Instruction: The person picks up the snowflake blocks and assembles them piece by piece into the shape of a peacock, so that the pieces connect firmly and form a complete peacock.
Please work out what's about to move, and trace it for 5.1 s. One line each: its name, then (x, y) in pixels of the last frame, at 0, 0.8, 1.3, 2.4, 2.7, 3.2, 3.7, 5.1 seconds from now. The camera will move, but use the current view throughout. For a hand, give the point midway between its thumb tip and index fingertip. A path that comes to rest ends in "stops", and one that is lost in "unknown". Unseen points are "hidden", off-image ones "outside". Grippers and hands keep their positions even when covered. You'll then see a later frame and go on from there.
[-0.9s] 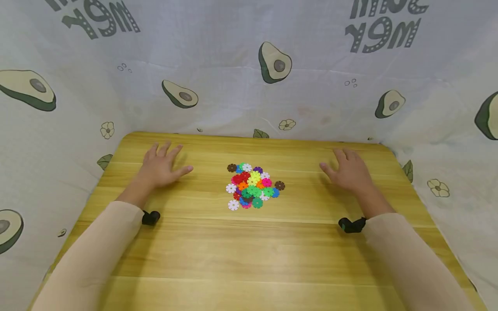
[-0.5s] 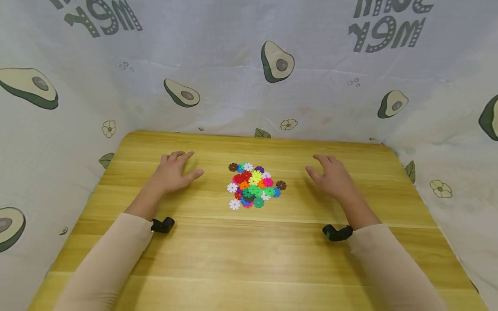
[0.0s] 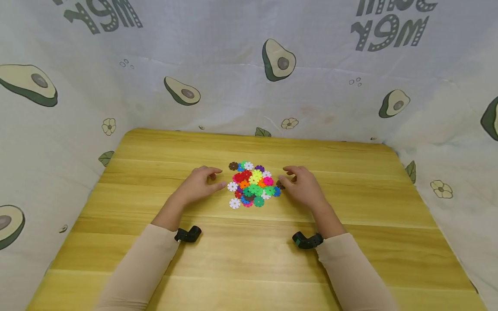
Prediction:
white snowflake block: (233, 187) (232, 186) (237, 181) (239, 182) (240, 183) (241, 183) (241, 183) (240, 178)
green snowflake block: (254, 188) (253, 188) (253, 185) (250, 180) (249, 181) (248, 181) (249, 182) (246, 173)
left hand: (232, 179) (241, 186) (245, 180) (247, 181) (246, 181) (247, 183) (247, 183) (246, 178)
right hand: (291, 174) (262, 189) (263, 184) (261, 182) (259, 183) stops

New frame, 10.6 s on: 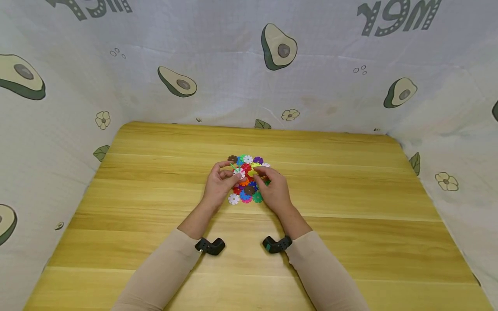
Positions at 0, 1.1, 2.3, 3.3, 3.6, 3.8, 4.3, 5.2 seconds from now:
pink snowflake block: hidden hidden hidden (244, 163) (243, 165) (242, 166) (234, 161) (239, 169)
yellow snowflake block: (252, 173) (249, 172) (247, 168) (249, 167) (249, 168) (248, 169) (240, 164) (244, 174)
yellow snowflake block: hidden hidden (259, 172) (252, 173) (251, 173) (250, 174) (243, 169) (243, 180)
brown snowflake block: (250, 190) (250, 190) (250, 190) (250, 190) (250, 190) (250, 190) (250, 189) (256, 170)

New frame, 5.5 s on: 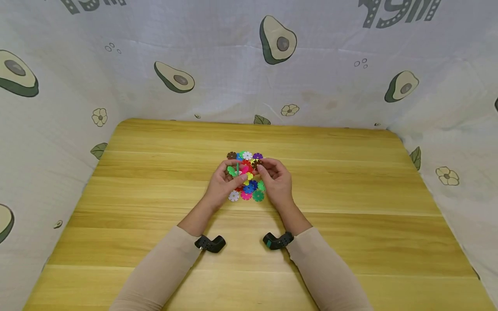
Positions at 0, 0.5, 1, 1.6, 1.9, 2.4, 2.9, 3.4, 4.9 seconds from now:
pink snowflake block: (245, 170) (247, 173) (246, 173) (238, 164) stops
yellow snowflake block: (249, 176) (251, 179) (250, 180) (244, 168) stops
brown snowflake block: (256, 164) (253, 166) (253, 166) (240, 156) (240, 157) (238, 157) (240, 160) (242, 162) (238, 158)
blue snowflake block: (248, 188) hidden hidden (250, 186) (251, 185) (254, 182) (254, 168) (253, 169) (249, 165)
right hand: (268, 164) (265, 166) (264, 165) (256, 186) (256, 187) (258, 180) (266, 167) (264, 168) (276, 171)

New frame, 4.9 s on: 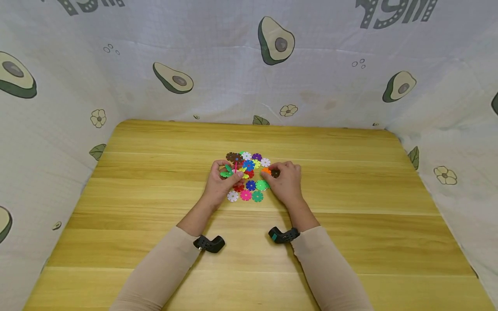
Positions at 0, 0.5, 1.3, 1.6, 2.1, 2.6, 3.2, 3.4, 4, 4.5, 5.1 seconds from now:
green snowflake block: (225, 175) (226, 174) (226, 174) (225, 174) (223, 167) (225, 167) (237, 171) stops
green snowflake block: (228, 168) (229, 168) (228, 168) (227, 167) (228, 162) (232, 164) (245, 171) (245, 173) stops
pink snowflake block: (237, 166) (236, 167) (235, 166) (234, 165) (236, 161) (239, 166) (251, 177) (251, 180) stops
yellow snowflake block: (244, 170) (243, 169) (242, 169) (242, 167) (241, 166) (243, 172) (250, 185) (251, 187) (247, 189) stops
yellow snowflake block: (246, 176) (247, 174) (246, 175) (245, 174) (242, 173) (243, 179) (245, 190) (245, 192) (241, 193) stops
brown snowflake block: (237, 158) (236, 158) (235, 158) (235, 156) (238, 154) (243, 158) (248, 168) (250, 171) (255, 182) stops
blue snowflake block: (248, 165) (248, 163) (247, 163) (247, 161) (247, 163) (250, 171) (257, 189) (258, 191) (253, 195) stops
orange snowflake block: (266, 172) (260, 168) (252, 173) (252, 174) (247, 176) (246, 183) (248, 198) (248, 200) (241, 200) stops
green snowflake block: (262, 185) (262, 185) (262, 185) (262, 185) (263, 183) (265, 167) (256, 164) (252, 166) stops
left hand: (245, 169) (247, 168) (247, 167) (245, 167) (245, 165) (247, 168) (258, 175) stops
right hand: (275, 171) (271, 166) (262, 174) (266, 169) (265, 186) (273, 166) (269, 161) (265, 164) stops

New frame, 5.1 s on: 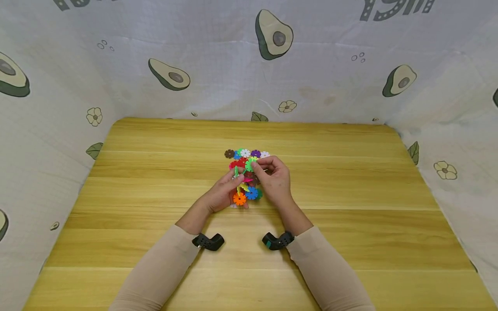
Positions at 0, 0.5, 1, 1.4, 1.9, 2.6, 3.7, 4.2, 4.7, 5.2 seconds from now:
green snowflake block: (237, 171) (235, 171) (235, 172) (235, 171) (233, 169) (234, 167) (246, 175) (245, 177) (242, 174) (239, 171)
pink snowflake block: (248, 181) (246, 182) (246, 182) (247, 180) (245, 178) (244, 177) (253, 188) (253, 189) (251, 191) (249, 183)
yellow snowflake block: (244, 187) (242, 188) (241, 190) (243, 187) (241, 185) (241, 184) (246, 194) (246, 195) (245, 197) (245, 190)
brown snowflake block: (254, 182) (253, 184) (253, 185) (253, 181) (251, 177) (251, 176) (260, 188) (259, 190) (258, 193) (257, 184)
blue snowflake block: (251, 194) (248, 195) (247, 196) (249, 193) (247, 190) (247, 189) (251, 200) (251, 201) (249, 204) (250, 197)
green snowflake block: (251, 166) (249, 168) (246, 169) (246, 167) (246, 164) (246, 164) (256, 176) (256, 179) (254, 182) (253, 171)
green snowflake block: hidden hidden hidden hidden hidden (269, 176) (253, 163) (249, 169) (246, 172) (241, 163)
left hand: (255, 174) (253, 174) (253, 175) (254, 172) (252, 168) (250, 167) (262, 178) (262, 175) (262, 180) (255, 173)
right hand: (263, 164) (260, 166) (258, 167) (260, 166) (267, 160) (273, 176) (264, 161) (259, 165) (256, 168) (268, 156)

